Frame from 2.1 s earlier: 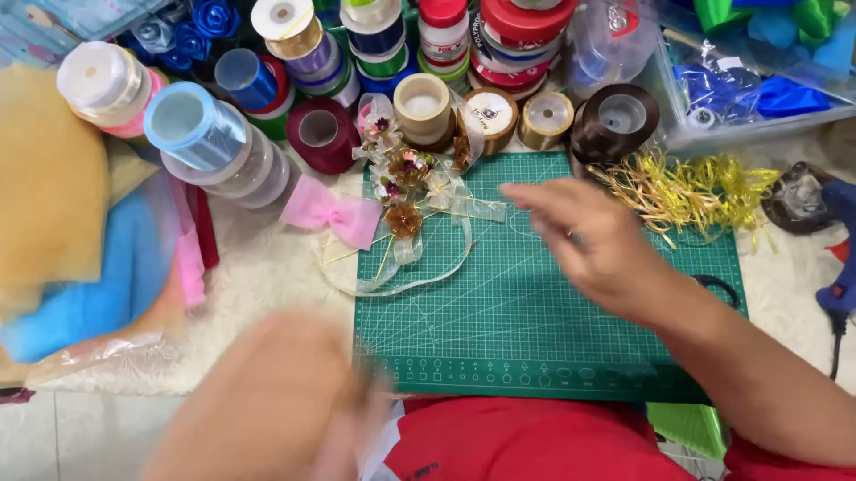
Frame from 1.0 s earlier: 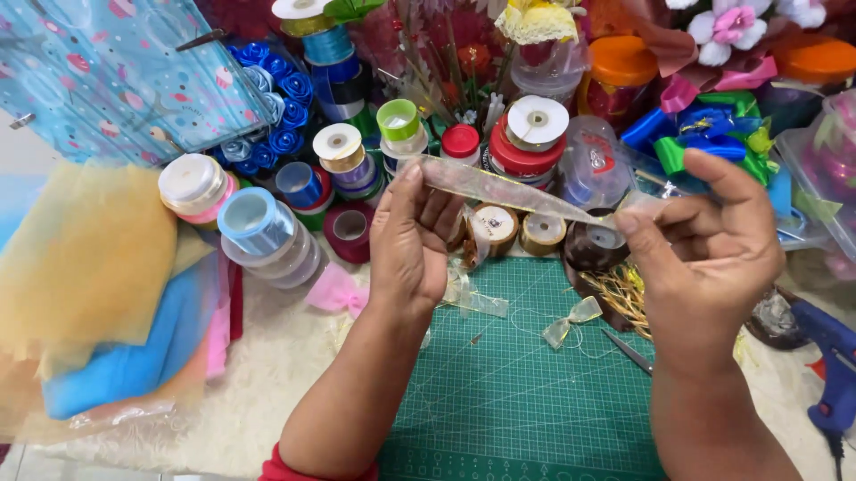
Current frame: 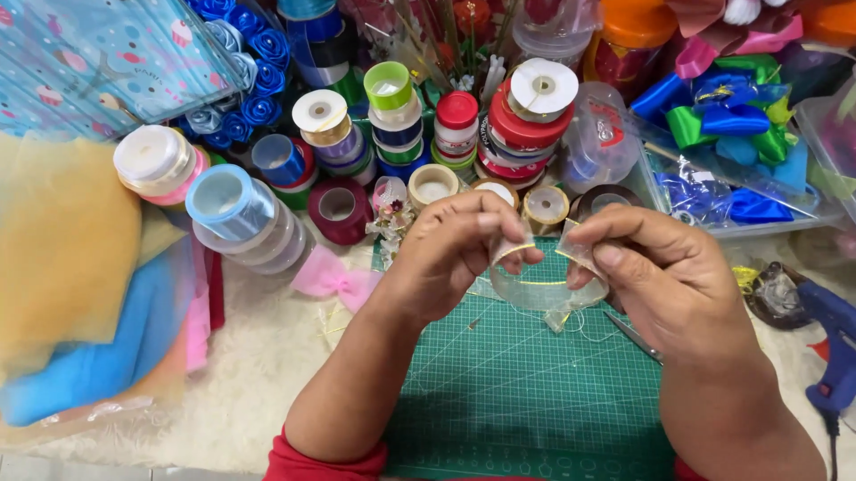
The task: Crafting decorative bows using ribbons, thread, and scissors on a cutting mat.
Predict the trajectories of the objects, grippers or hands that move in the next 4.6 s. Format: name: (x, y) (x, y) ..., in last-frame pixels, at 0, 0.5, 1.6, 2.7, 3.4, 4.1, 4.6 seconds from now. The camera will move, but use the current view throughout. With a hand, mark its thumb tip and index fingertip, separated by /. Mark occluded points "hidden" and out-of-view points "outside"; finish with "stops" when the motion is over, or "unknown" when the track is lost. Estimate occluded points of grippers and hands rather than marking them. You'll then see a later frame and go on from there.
sheer gold-edged ribbon strip: (546, 287) (539, 296) (525, 310) (555, 234) (543, 225) (546, 229) (553, 229)
left hand: (499, 220)/(516, 237) (519, 296)/(538, 184) (520, 319)/(544, 203) (533, 224)/(485, 153) (540, 228)/(492, 141) (547, 235)/(499, 143) (540, 225)/(494, 141)
right hand: (602, 251)/(575, 234) (568, 288)/(557, 246) (534, 310)/(528, 286) (567, 226)/(599, 203) (564, 220)/(593, 194) (559, 223)/(585, 194) (564, 221)/(590, 188)

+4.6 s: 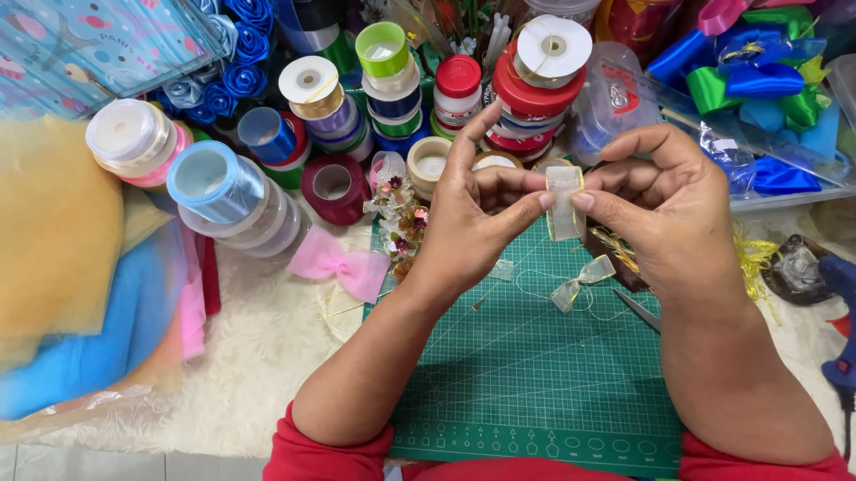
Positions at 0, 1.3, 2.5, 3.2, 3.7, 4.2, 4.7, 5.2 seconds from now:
sheer gold-edged ribbon strip: (564, 203) (561, 194) (546, 179) (554, 194) (557, 197) (557, 199) (449, 157) (445, 154)
sheer gold-edged ribbon strip: hidden hidden hidden hidden hidden hidden (448, 246) (531, 163)
small gold and white flower ornament: hidden (419, 222) (419, 222) (419, 222) (419, 222) (419, 222) (440, 240) (462, 258)
left hand: (551, 198)/(499, 105) (527, 180)/(510, 123) (541, 182)/(495, 104) (548, 194)/(512, 105) (551, 199)/(517, 112) (556, 201)/(503, 109) (443, 160)/(360, 57) (438, 157)/(418, 66)
right hand: (576, 194)/(606, 157) (572, 185)/(610, 150) (570, 186)/(600, 141) (566, 194)/(587, 148) (565, 194)/(589, 155) (566, 194)/(591, 156) (483, 271)/(451, 258) (534, 142)/(536, 142)

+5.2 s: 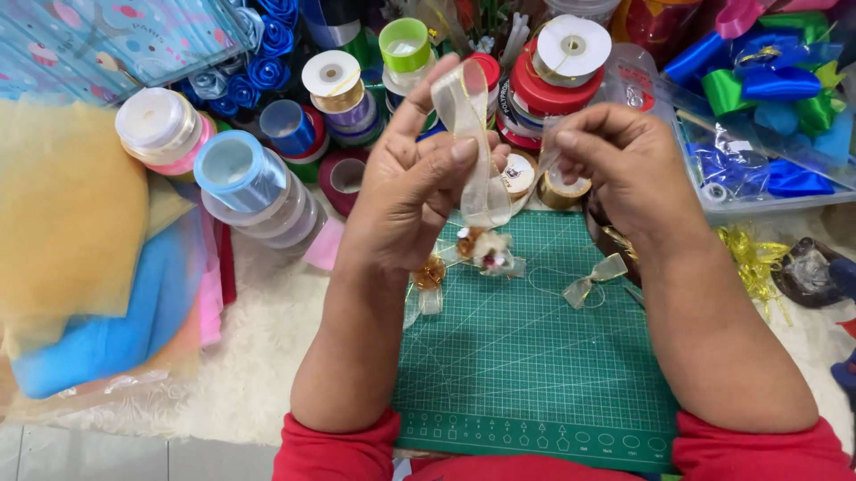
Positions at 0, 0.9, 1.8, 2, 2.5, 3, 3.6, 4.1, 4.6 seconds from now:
sheer gold-edged ribbon strip: (473, 144) (461, 128) (500, 150) (490, 142) (534, 173) (547, 186) (538, 232) (549, 210) (547, 227)
sheer gold-edged ribbon strip: (552, 158) (579, 208) (568, 197) (575, 193) (616, 170) (600, 166) (568, 180) (610, 174) (580, 179)
small gold and white flower ornament: (484, 249) (556, 243) stops
left hand: (471, 146)/(448, 58) (448, 112)/(428, 89) (504, 146)/(477, 72) (491, 136)/(471, 77) (531, 172)/(483, 148) (545, 185)/(554, 171) (550, 175)/(506, 207) (554, 189)/(557, 209) (553, 182)/(524, 221)
right hand: (556, 136)/(559, 137) (652, 240)/(656, 233) (558, 189)/(567, 193) (566, 184)/(572, 185) (616, 151)/(631, 156) (598, 152)/(610, 154) (574, 192)/(581, 191) (608, 157)/(623, 151) (569, 222)/(569, 213)

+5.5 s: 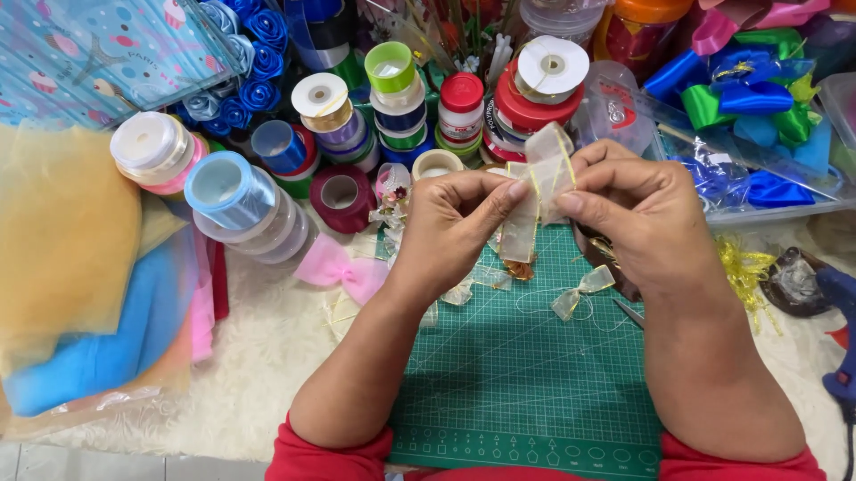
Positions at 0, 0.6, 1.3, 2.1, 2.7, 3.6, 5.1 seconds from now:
sheer gold-edged ribbon strip: (520, 214) (523, 235) (523, 235) (526, 221) (526, 195) (524, 201) (536, 200)
sheer gold-edged ribbon strip: (551, 171) (542, 165) (523, 172) (525, 168) (544, 228) (582, 224) (565, 248)
left hand: (522, 187)/(533, 196) (518, 186)/(533, 204) (524, 194)/(539, 191) (530, 189)/(539, 194) (531, 191)/(539, 185) (518, 198)/(534, 184) (537, 227)/(513, 125)
right hand: (558, 199)/(559, 193) (542, 210)/(553, 199) (550, 208)/(563, 175) (551, 183)/(553, 181) (548, 180)/(553, 188) (577, 173)/(576, 188) (544, 212)/(555, 220)

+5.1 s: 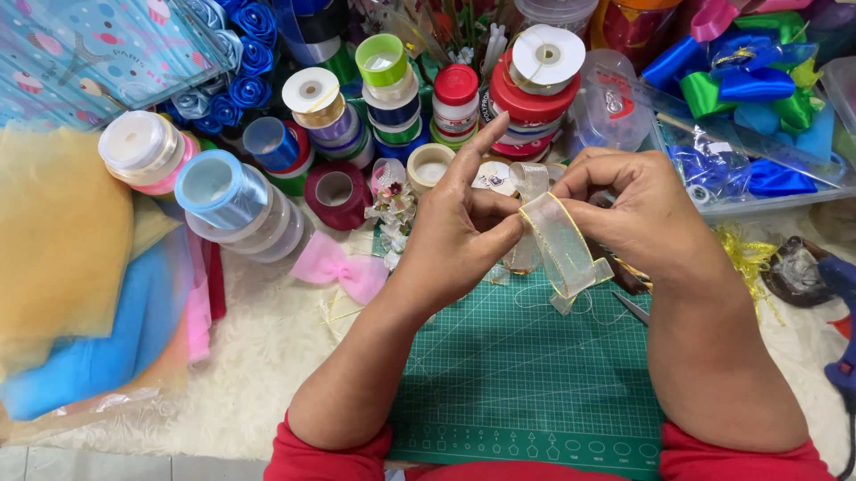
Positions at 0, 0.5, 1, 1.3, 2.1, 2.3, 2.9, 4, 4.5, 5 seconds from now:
sheer gold-edged ribbon strip: (530, 194) (529, 194) (530, 189) (521, 179) (525, 188) (526, 188) (532, 196) (533, 203) (536, 206) (534, 216)
sheer gold-edged ribbon strip: (560, 242) (559, 238) (544, 241) (528, 234) (514, 176) (518, 180) (517, 192) (510, 190) (510, 195) (512, 200)
left hand: (532, 221)/(505, 116) (517, 218)/(508, 111) (537, 213)/(501, 110) (523, 195)/(481, 107) (519, 195)/(472, 98) (529, 194)/(477, 96) (529, 205)/(486, 98) (534, 215)/(495, 106) (534, 218)/(503, 108) (529, 221)/(493, 103)
right hand: (539, 206)/(550, 214) (533, 203)/(550, 214) (532, 205)/(546, 208) (539, 195)/(544, 187) (528, 207)/(547, 197) (531, 201)/(547, 175) (533, 211)/(553, 209) (530, 218)/(550, 219) (529, 220)/(555, 227) (528, 233)/(523, 207)

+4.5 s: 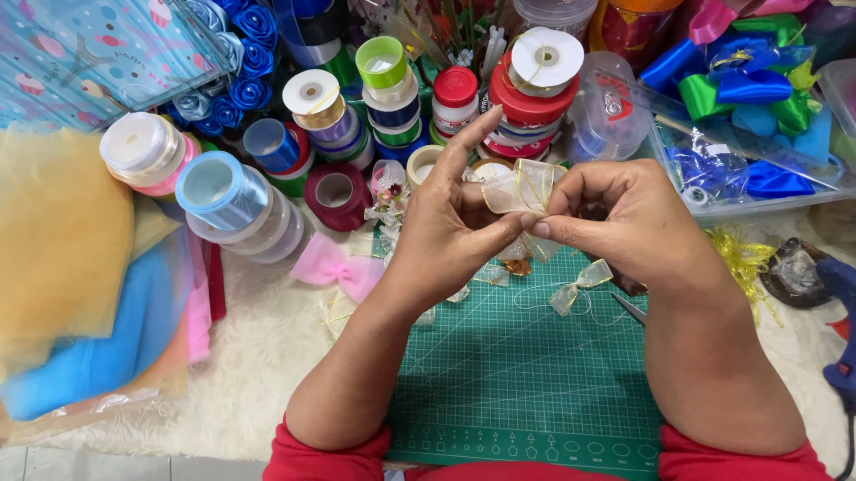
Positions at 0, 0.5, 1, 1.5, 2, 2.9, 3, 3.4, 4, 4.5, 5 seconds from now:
sheer gold-edged ribbon strip: (535, 207) (533, 217) (535, 211) (541, 173) (524, 172) (527, 186) (522, 183) (530, 183) (534, 188) (534, 197) (528, 179)
sheer gold-edged ribbon strip: (510, 196) (511, 201) (512, 203) (538, 155) (530, 163) (531, 182) (528, 178) (533, 179) (536, 184) (537, 194) (521, 148)
left hand: (533, 219)/(502, 110) (528, 221)/(492, 105) (529, 217)/(495, 111) (545, 190)/(527, 156) (528, 192)/(464, 138) (531, 187)/(455, 101) (527, 186)/(456, 103) (528, 186)/(499, 125) (535, 190)/(500, 125) (533, 205)/(499, 117) (538, 187)/(462, 119)
right hand: (528, 221)/(554, 228) (527, 234)/(522, 208) (532, 212)/(551, 222) (536, 167)/(544, 173) (534, 177)/(536, 175) (572, 176)/(564, 126) (566, 184)/(566, 141) (542, 180)/(559, 167) (550, 170)/(557, 175) (545, 193)/(537, 151) (545, 167)/(567, 118)

